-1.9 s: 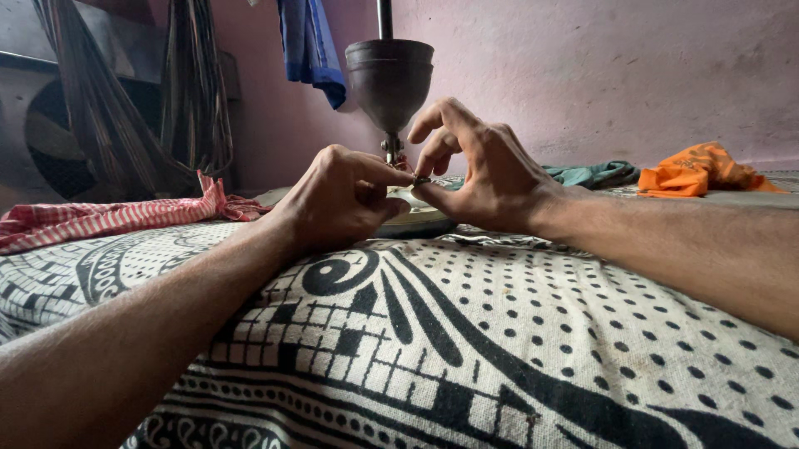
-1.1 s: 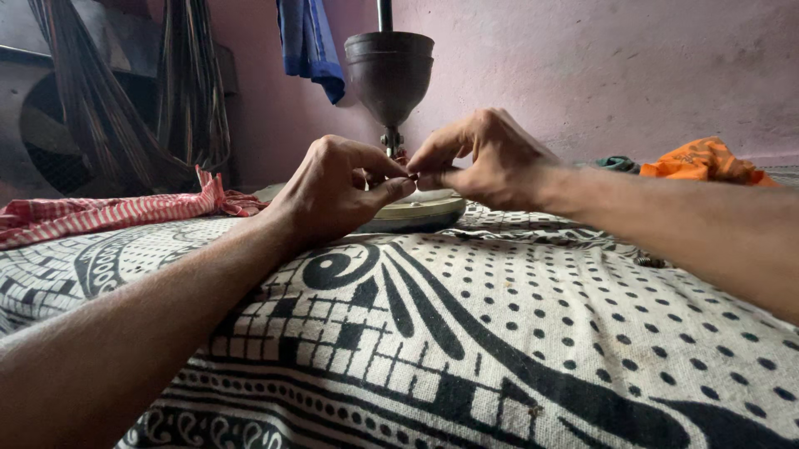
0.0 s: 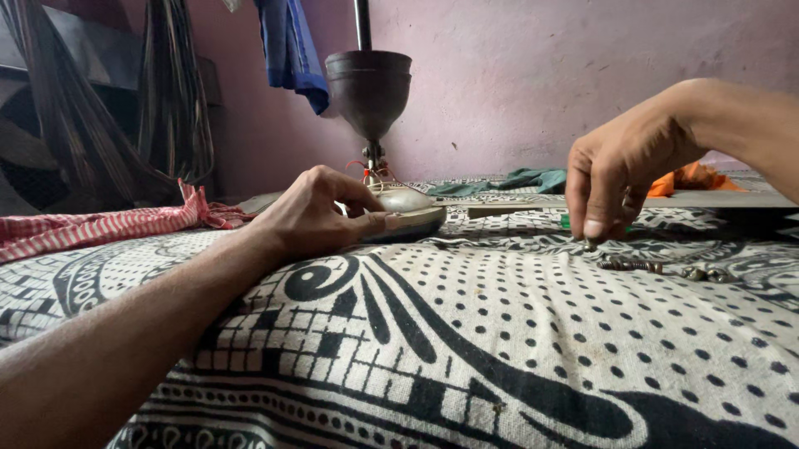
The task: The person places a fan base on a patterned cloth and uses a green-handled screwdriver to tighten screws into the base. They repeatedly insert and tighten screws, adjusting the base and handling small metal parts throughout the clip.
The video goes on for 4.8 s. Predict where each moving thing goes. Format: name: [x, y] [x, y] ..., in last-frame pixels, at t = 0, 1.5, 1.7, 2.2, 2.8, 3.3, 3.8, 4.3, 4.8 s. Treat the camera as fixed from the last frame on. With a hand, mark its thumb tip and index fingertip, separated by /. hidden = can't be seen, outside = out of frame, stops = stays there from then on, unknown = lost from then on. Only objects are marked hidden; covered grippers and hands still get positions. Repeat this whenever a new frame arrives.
left hand: [386, 223]/[382, 219] [386, 230]/[384, 193] [382, 228]/[376, 194] [369, 234]/[368, 220] [361, 234]/[366, 211] [352, 232]/[367, 209] [334, 226]/[357, 206] [342, 228]/[365, 199] [430, 219]/[429, 179]
right hand: [586, 239]/[597, 244] [474, 209]/[476, 174] [493, 216]/[496, 181] [504, 186]/[524, 192] [519, 210]/[539, 213] [517, 208]/[520, 197] [501, 219]/[514, 206] [508, 195]/[540, 205] [562, 194]/[554, 192]

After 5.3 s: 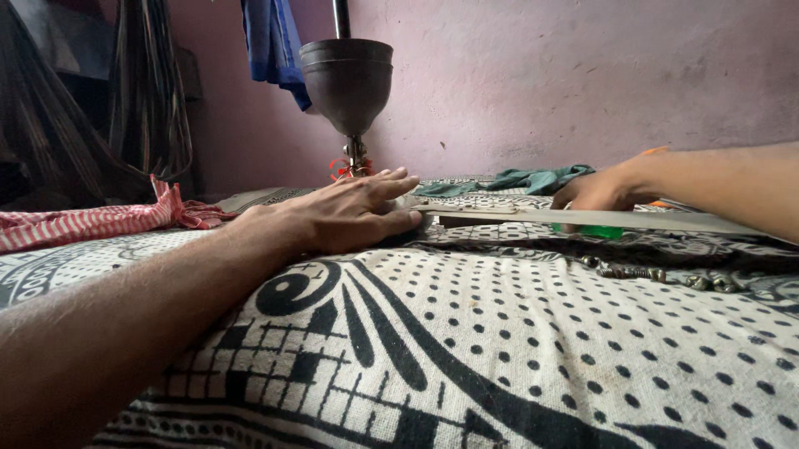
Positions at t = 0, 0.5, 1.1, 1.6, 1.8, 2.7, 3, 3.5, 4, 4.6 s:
green-handled screwdriver: [574, 228] [533, 183] [481, 126] [473, 117] [466, 122] [432, 118] [425, 115] [418, 115] [430, 116] [432, 115]
left hand: [413, 218]/[410, 181] [409, 215]/[405, 183] [401, 219]/[397, 198] [400, 222]/[402, 199] [397, 228]/[397, 202] [399, 233]/[397, 208] [400, 235]/[396, 206] [403, 236]/[394, 228] [404, 230]/[398, 213] [407, 222]/[401, 213]
right hand: [565, 219]/[559, 210] [538, 177]/[541, 172] [494, 87]/[504, 93] [490, 63]/[502, 75] [474, 82]/[488, 74] [418, 83]/[425, 57] [400, 77]/[406, 51] [406, 88]/[409, 62] [426, 94]/[423, 62] [409, 96]/[430, 61]

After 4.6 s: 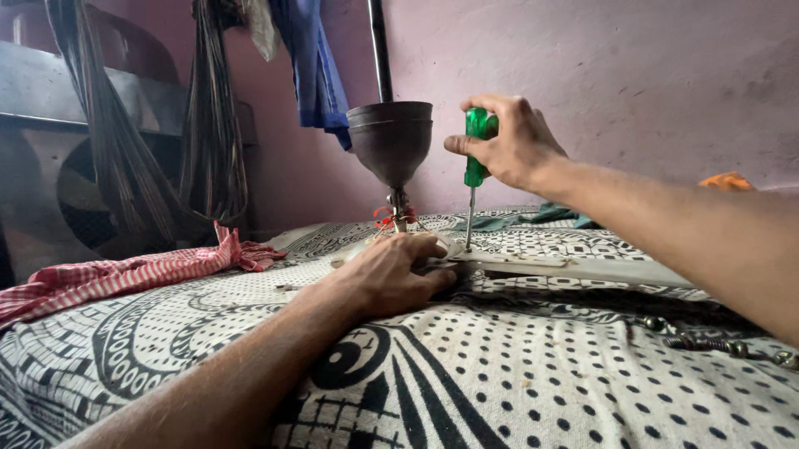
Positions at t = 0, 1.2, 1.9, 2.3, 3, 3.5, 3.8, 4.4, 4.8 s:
right hand: [448, 148]/[467, 111] [447, 144]/[447, 117] [457, 143]/[460, 120] [464, 124]/[479, 99] [449, 135]/[463, 107] [448, 135]/[457, 109] [438, 137]/[440, 115] [467, 95]/[479, 139] [472, 88]/[472, 133]

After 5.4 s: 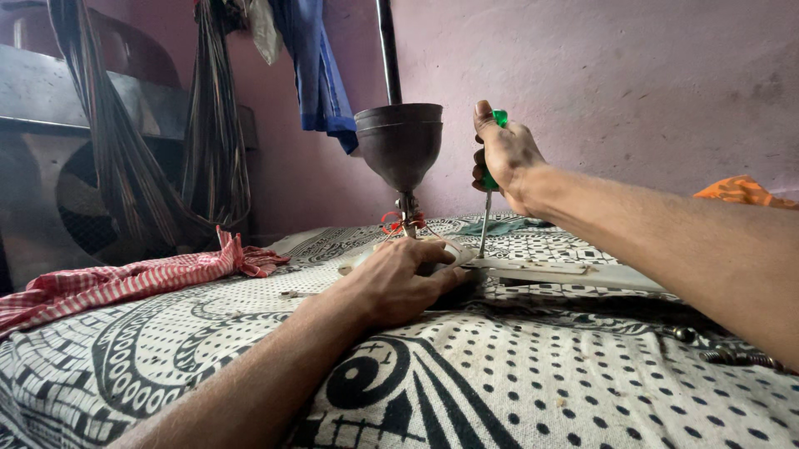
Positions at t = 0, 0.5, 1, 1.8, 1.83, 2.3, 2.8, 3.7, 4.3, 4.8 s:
green-handled screwdriver: [491, 181] [484, 182] [484, 185] [475, 190] [477, 190] [480, 186] [471, 191] [476, 187] stops
left hand: [464, 273]/[457, 274] [463, 274]/[452, 285] [470, 278]/[463, 266] [463, 274]/[455, 272] [461, 275]/[454, 271] [465, 274]/[457, 277] [463, 276]/[448, 281] [465, 276]/[458, 275] [461, 278]/[455, 271] [460, 274]/[444, 288]
right hand: [482, 97]/[483, 142] [472, 102]/[465, 141] [456, 110]/[474, 147] [464, 99]/[457, 142] [468, 98]/[460, 142] [467, 102]/[468, 138] [456, 111]/[470, 146] [475, 105]/[464, 134] [458, 93]/[455, 133] [480, 82]/[468, 131]

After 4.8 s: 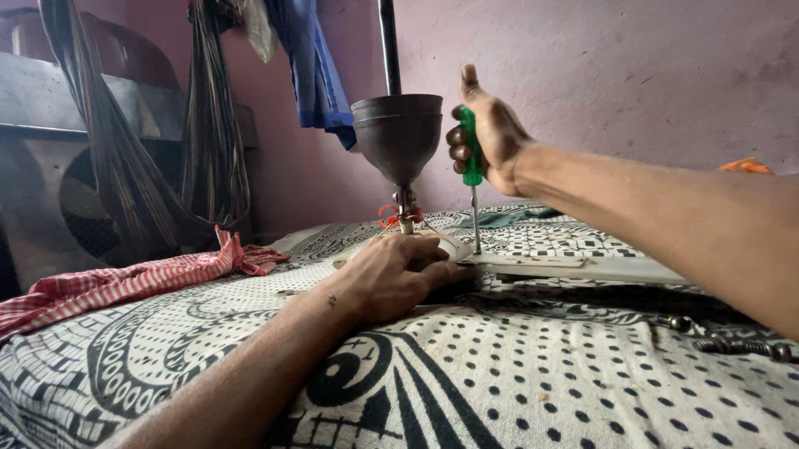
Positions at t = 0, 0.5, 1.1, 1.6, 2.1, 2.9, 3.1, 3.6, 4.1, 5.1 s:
left hand: [456, 268]/[441, 283] [456, 273]/[444, 282] [454, 272]/[443, 284] [457, 275]/[449, 279] [454, 272]/[447, 278] [454, 268]/[454, 273] [454, 270]/[455, 267] [455, 271]/[458, 269] [452, 272]/[453, 270] [454, 273]/[445, 279]
right hand: [473, 71]/[462, 122] [485, 85]/[470, 132] [472, 100]/[460, 124] [457, 118]/[467, 114] [469, 123]/[453, 104] [463, 125]/[463, 107] [465, 127]/[451, 103] [455, 115]/[458, 107] [460, 106]/[465, 109] [453, 113]/[472, 109]

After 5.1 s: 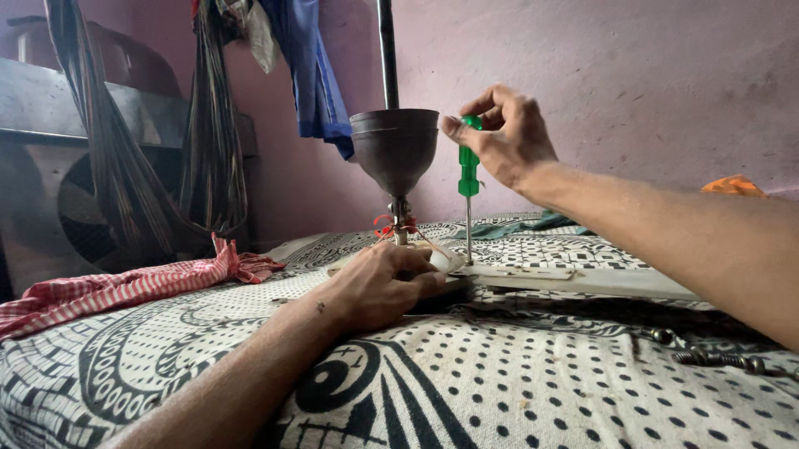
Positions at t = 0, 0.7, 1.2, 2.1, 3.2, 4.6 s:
left hand: [448, 280]/[438, 286] [446, 280]/[436, 287] [447, 278]/[444, 279] [443, 276]/[445, 271] [440, 276]/[439, 283] [451, 282]/[442, 283]
right hand: [449, 126]/[468, 122] [449, 133]/[459, 121] [454, 126]/[470, 124] [460, 127]/[467, 117] [464, 131]/[464, 119] [440, 126]/[436, 113]

